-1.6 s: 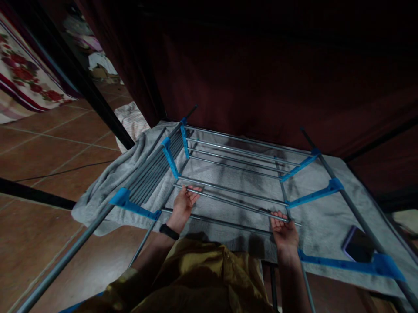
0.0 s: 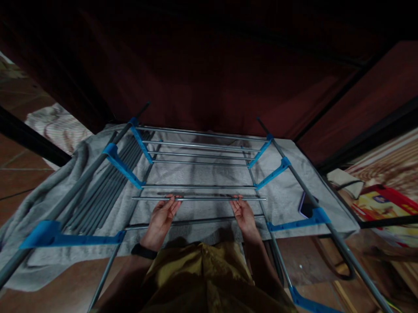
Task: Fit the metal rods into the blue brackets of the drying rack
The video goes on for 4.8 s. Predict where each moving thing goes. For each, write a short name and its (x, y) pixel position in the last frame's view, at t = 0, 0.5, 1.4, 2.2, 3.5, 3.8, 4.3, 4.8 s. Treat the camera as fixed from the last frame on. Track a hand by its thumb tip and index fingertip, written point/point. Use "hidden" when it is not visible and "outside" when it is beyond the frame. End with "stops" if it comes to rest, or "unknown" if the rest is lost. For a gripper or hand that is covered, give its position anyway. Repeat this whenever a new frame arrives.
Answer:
silver metal rod: (204, 199) (204, 200) (199, 201) (192, 200) (208, 201) (212, 200) stops
left hand: (175, 200)/(167, 201) (183, 204)/(176, 203) (190, 205)/(188, 201) (190, 203)/(188, 200) (184, 200)/(183, 199) (175, 199)/(177, 198) (159, 200)/(163, 198) (156, 199)/(159, 200)
right hand: (239, 200)/(241, 198) (239, 199)/(240, 200) (231, 199)/(232, 199) (246, 197)/(245, 200) (233, 202)/(235, 202) (236, 201)/(237, 202) stops

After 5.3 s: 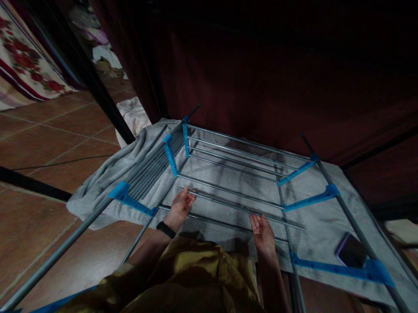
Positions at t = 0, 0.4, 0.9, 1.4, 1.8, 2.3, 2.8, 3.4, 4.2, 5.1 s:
left hand: (187, 188)/(188, 192) (188, 187)/(188, 192) (184, 188)/(188, 189) (188, 189)/(191, 190) (203, 195)/(199, 194) (211, 199)/(204, 197) (212, 201)/(207, 198) stops

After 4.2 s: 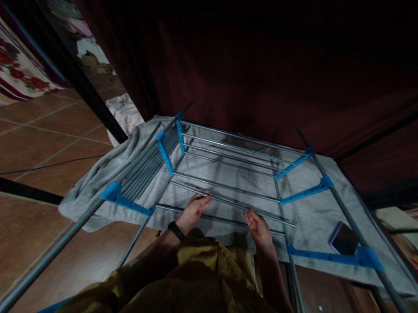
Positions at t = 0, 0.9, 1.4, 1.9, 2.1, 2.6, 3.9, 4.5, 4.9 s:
silver metal rod: (229, 202) (227, 202) (225, 202) (220, 200) (217, 198) (214, 197) (223, 196) (211, 180) (200, 166)
left hand: (209, 198)/(206, 194) (209, 197)/(205, 194) (210, 196)/(206, 192) (214, 199)/(210, 195) (209, 196)/(206, 192) (205, 194)/(202, 190) (227, 197)/(224, 195) (233, 192)/(229, 187) (231, 190)/(231, 184)
right hand: (251, 211)/(253, 212) (254, 212)/(254, 211) (255, 212)/(256, 213) (251, 211)/(252, 210) (256, 211)/(257, 211) (267, 212)/(267, 213) (274, 222)/(280, 222) (262, 216)/(265, 217) (247, 212)/(249, 212)

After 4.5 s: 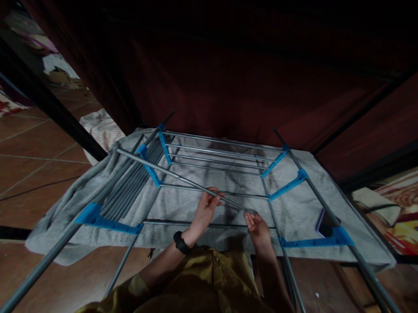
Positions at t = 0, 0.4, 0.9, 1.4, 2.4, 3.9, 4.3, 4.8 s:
silver metal rod: (199, 187) (187, 175) (188, 128) (232, 177) (212, 202) (222, 205) stops
left hand: (221, 196)/(217, 191) (219, 194)/(219, 188) (208, 186)/(210, 178) (201, 189)/(204, 185) (193, 204)/(198, 203) (174, 199)/(169, 193) (171, 195)/(165, 197) (175, 197)/(172, 197)
right hand: (253, 215)/(256, 216) (239, 214)/(240, 214) (231, 212)/(231, 210) (239, 210)/(239, 208) (253, 207)/(254, 208) (260, 211)/(261, 213) stops

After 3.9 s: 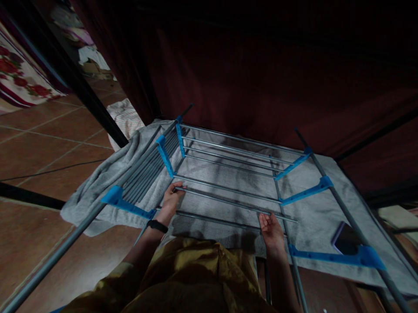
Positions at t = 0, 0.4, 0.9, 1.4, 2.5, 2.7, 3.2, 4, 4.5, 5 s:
silver metal rod: (232, 203) (231, 202) (231, 202) (231, 203) (220, 198) (221, 198) (220, 198) (223, 200) stops
left hand: (186, 190)/(181, 184) (183, 187)/(178, 188) (187, 188)/(184, 189) (189, 186)/(187, 189) (190, 192)/(189, 191) (189, 191)/(190, 189) (195, 191)/(195, 190) (206, 196)/(201, 197) (211, 198)/(208, 196) (215, 199)/(214, 197)
right hand: (271, 214)/(271, 216) (269, 214)/(270, 216) (270, 213)/(269, 216) (272, 212)/(270, 217) (279, 211)/(274, 214) (280, 212)/(276, 214) (280, 213)/(274, 214) (278, 216)/(276, 217) (279, 217)/(277, 218) (275, 215)/(272, 217)

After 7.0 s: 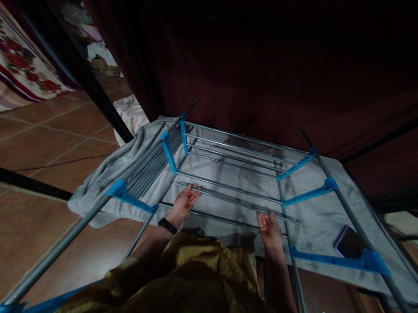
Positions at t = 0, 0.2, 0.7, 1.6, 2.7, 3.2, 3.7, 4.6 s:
silver metal rod: (234, 202) (234, 202) (234, 203) (235, 201) (231, 196) (229, 196) (224, 196) (217, 197)
left hand: (191, 186)/(195, 187) (185, 183)/(191, 185) (182, 185)/(189, 185) (199, 189)/(199, 188) (217, 192)/(212, 191) (212, 191)/(207, 191) (213, 191)/(209, 193) (228, 200)/(228, 201)

